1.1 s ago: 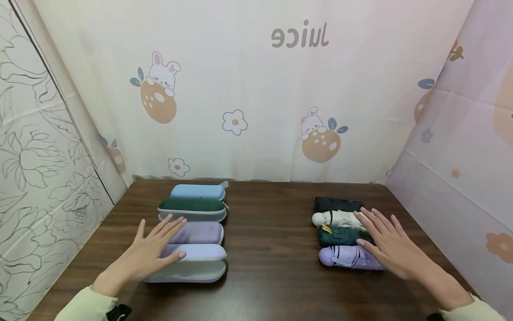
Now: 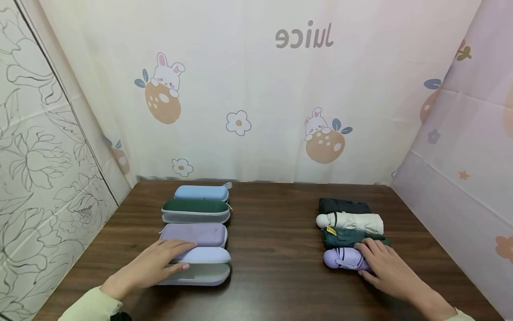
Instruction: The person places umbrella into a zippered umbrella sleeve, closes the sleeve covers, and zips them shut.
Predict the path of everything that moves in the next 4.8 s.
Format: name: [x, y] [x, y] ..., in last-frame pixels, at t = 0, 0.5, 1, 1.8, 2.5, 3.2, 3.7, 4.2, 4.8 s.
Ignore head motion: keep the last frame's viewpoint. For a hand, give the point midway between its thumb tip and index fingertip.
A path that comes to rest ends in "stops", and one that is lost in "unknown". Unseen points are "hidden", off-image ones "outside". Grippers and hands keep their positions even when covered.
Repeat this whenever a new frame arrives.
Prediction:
light lavender oval zip case: [189, 266] [188, 273] [202, 262] [262, 226] [270, 223] [271, 227] [271, 230] [275, 230] [275, 233]
purple folded umbrella: [358, 259] [358, 259] [358, 259] [358, 259] [358, 260] [352, 256] [319, 236] [293, 236] [277, 241]
left hand: [199, 258] [201, 256] [216, 247] [274, 212] [284, 212] unknown
right hand: [365, 262] [365, 262] [366, 262] [365, 262] [368, 264] [364, 258] [330, 237] [305, 233] [289, 239]

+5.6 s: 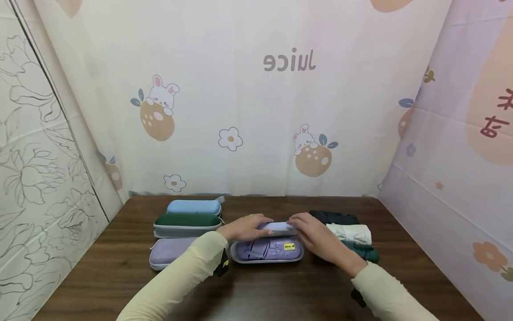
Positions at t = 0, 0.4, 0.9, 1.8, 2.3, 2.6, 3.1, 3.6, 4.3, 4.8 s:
light lavender oval zip case: [268, 242] [267, 243] [267, 246] [269, 249] [269, 250] [270, 249] [269, 249] [267, 248] [266, 246] [269, 257]
left hand: [282, 230] [282, 234] [281, 244] [267, 251] [267, 250] [267, 250] [267, 249] [268, 248] [266, 248] [272, 250]
right hand: [298, 231] [296, 231] [295, 241] [299, 234] [299, 238] [298, 237] [306, 237] [311, 240] [309, 242] [304, 233]

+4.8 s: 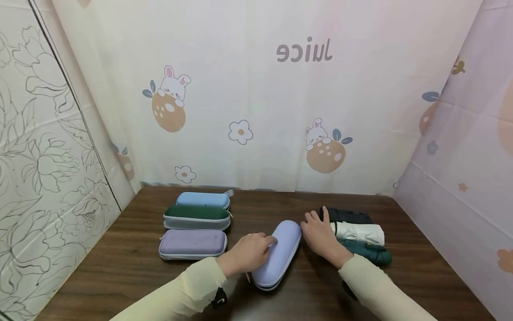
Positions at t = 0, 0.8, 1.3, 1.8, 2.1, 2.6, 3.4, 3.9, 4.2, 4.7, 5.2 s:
left hand: [280, 248] [288, 263] [289, 263] [292, 262] [292, 261] [291, 261] [285, 252] [286, 251] [284, 250] [254, 248] [252, 246]
right hand: [314, 232] [302, 226] [307, 236] [304, 250] [302, 255] [306, 258] [323, 275] [310, 277] [309, 276] [308, 254] [307, 252]

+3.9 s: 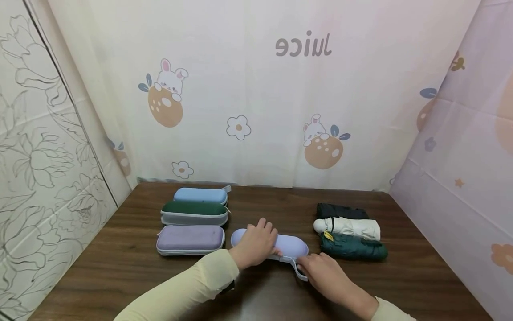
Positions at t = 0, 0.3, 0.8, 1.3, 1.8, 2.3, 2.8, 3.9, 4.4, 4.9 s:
light lavender oval zip case: [269, 245] [268, 244] [269, 244] [270, 244] [273, 222] [279, 188] [281, 176] [274, 190] stops
left hand: [284, 246] [282, 246] [252, 244] [250, 242] [252, 221] [259, 191] [264, 175] [260, 188] [262, 185] [250, 186]
right hand: [308, 272] [307, 271] [306, 250] [305, 248] [308, 225] [313, 190] [314, 177] [305, 190] [306, 189] [320, 183]

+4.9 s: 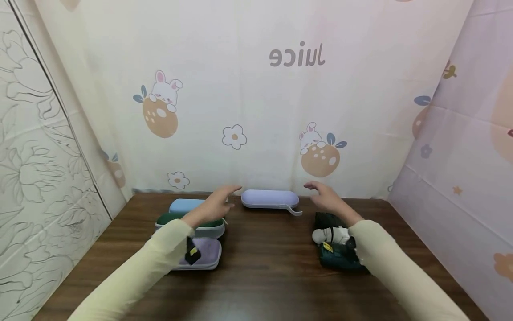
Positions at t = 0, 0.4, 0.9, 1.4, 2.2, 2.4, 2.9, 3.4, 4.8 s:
mauve rectangular zip case: [187, 254] [187, 254] [187, 254] [185, 253] [197, 255] [214, 256] [249, 250] [262, 249] [270, 250]
left hand: [246, 196] [213, 233] [193, 251] [192, 254] [207, 248] [224, 245] [258, 237] [273, 237] [281, 238]
right hand: [317, 191] [335, 213] [347, 244] [355, 259] [355, 259] [355, 259] [355, 260] [354, 260] [344, 259]

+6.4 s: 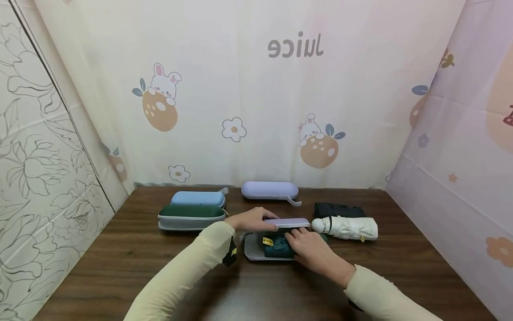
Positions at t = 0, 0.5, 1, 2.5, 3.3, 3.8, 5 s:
dark green folded umbrella: [294, 246] [282, 245] [277, 246] [277, 250] hidden hidden hidden
left hand: [287, 225] [288, 226] [288, 227] [288, 236] [287, 249] stops
right hand: [298, 248] [288, 247] [284, 248] [310, 234] [310, 249] [307, 235] [319, 242]

